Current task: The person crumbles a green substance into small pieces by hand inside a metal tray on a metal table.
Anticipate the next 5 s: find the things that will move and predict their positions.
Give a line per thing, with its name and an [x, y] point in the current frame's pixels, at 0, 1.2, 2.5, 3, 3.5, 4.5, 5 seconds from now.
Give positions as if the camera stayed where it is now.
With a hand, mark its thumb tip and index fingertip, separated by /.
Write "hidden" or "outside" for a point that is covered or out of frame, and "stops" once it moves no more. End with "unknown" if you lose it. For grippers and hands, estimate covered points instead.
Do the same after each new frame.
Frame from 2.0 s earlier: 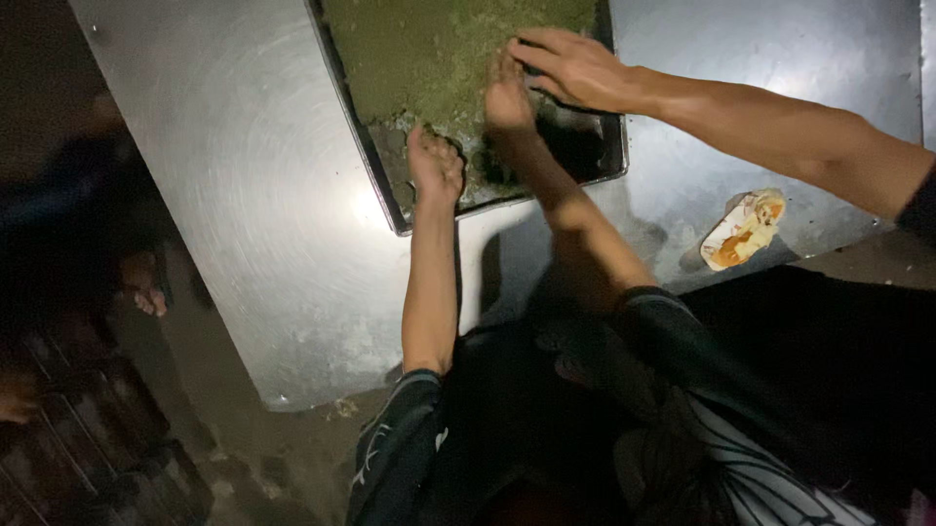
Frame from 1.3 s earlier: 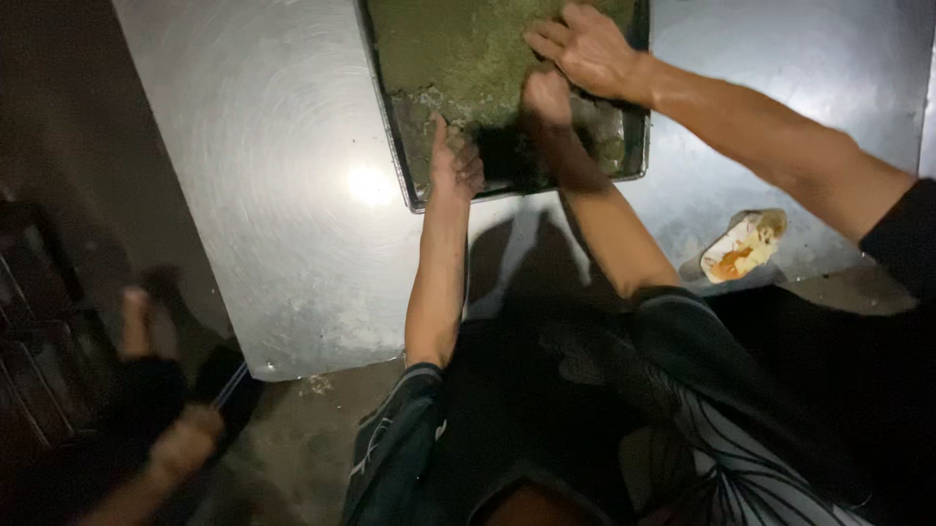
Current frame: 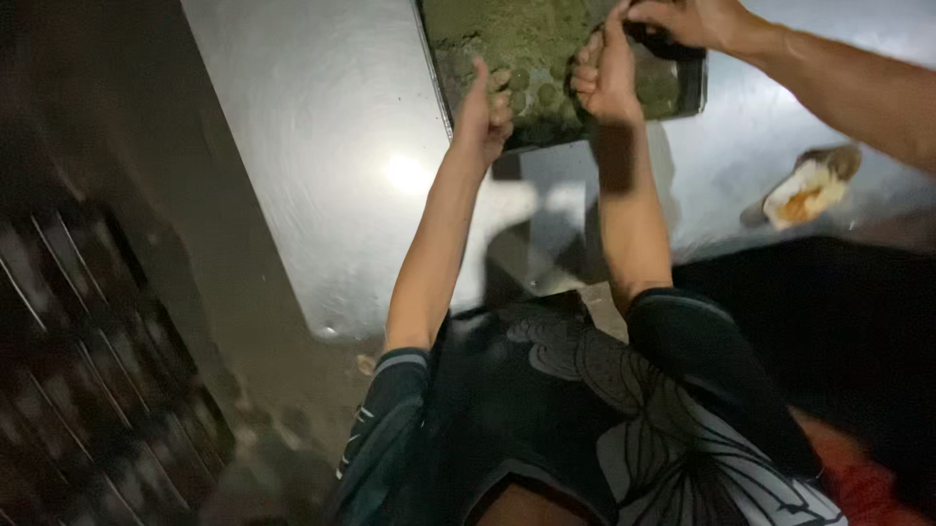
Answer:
handful of green paste: [499, 94] [477, 114] [436, 153] [443, 142] [424, 143] [450, 134] [459, 135]
left hand: [478, 67]/[500, 84] [446, 69]/[464, 107] [410, 108]/[425, 136] [435, 124]/[443, 122] [396, 104]/[412, 137] [428, 81]/[442, 112] [436, 84]/[445, 123]
right hand: [628, 11]/[611, 42] [607, 84]/[585, 118] [576, 125]/[559, 157] [577, 127]/[569, 133] [583, 136]/[570, 136] [604, 113]/[586, 127] [605, 122]/[598, 112]

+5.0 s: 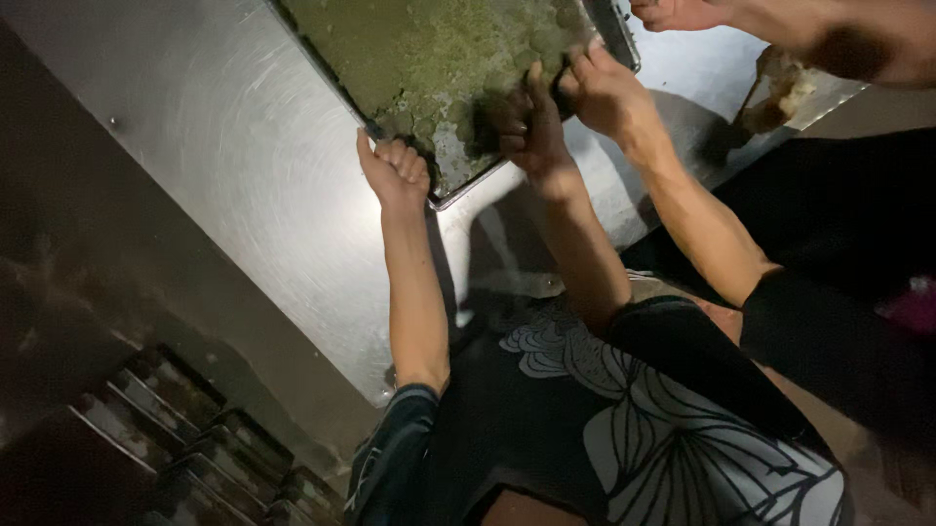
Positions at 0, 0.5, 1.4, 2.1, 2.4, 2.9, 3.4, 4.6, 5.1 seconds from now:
handful of green paste: [401, 164] [393, 165] [439, 175] hidden hidden hidden hidden hidden hidden
left hand: [359, 128]/[382, 160] [368, 126]/[379, 166] [393, 157]/[452, 147] [383, 237]/[387, 224] [381, 241]/[387, 227] [380, 246]/[386, 233] [425, 167]/[409, 148] [389, 139]/[394, 174] [357, 165]/[426, 151]
right hand: [534, 84]/[526, 75] [519, 43]/[521, 32] [451, 183]/[438, 161] [467, 156]/[476, 146] [463, 153]/[470, 147] [467, 123]/[454, 117] [424, 175]/[416, 166] [447, 137]/[456, 157] [424, 189]/[405, 173]

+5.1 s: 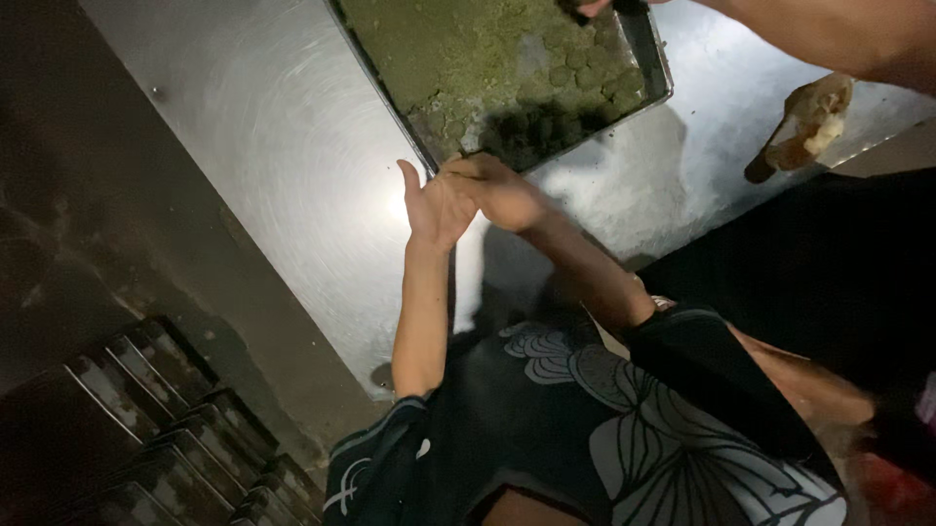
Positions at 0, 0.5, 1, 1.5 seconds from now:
small lump of green paste: [455, 171] [536, 151] [513, 156] [530, 159]
left hand: [396, 156]/[466, 151] [366, 236]/[367, 225] [360, 261]/[346, 255] [361, 263]/[348, 257]
right hand: [458, 189]/[441, 170] [546, 114]/[542, 148] [527, 130]/[525, 161] [546, 118]/[541, 154]

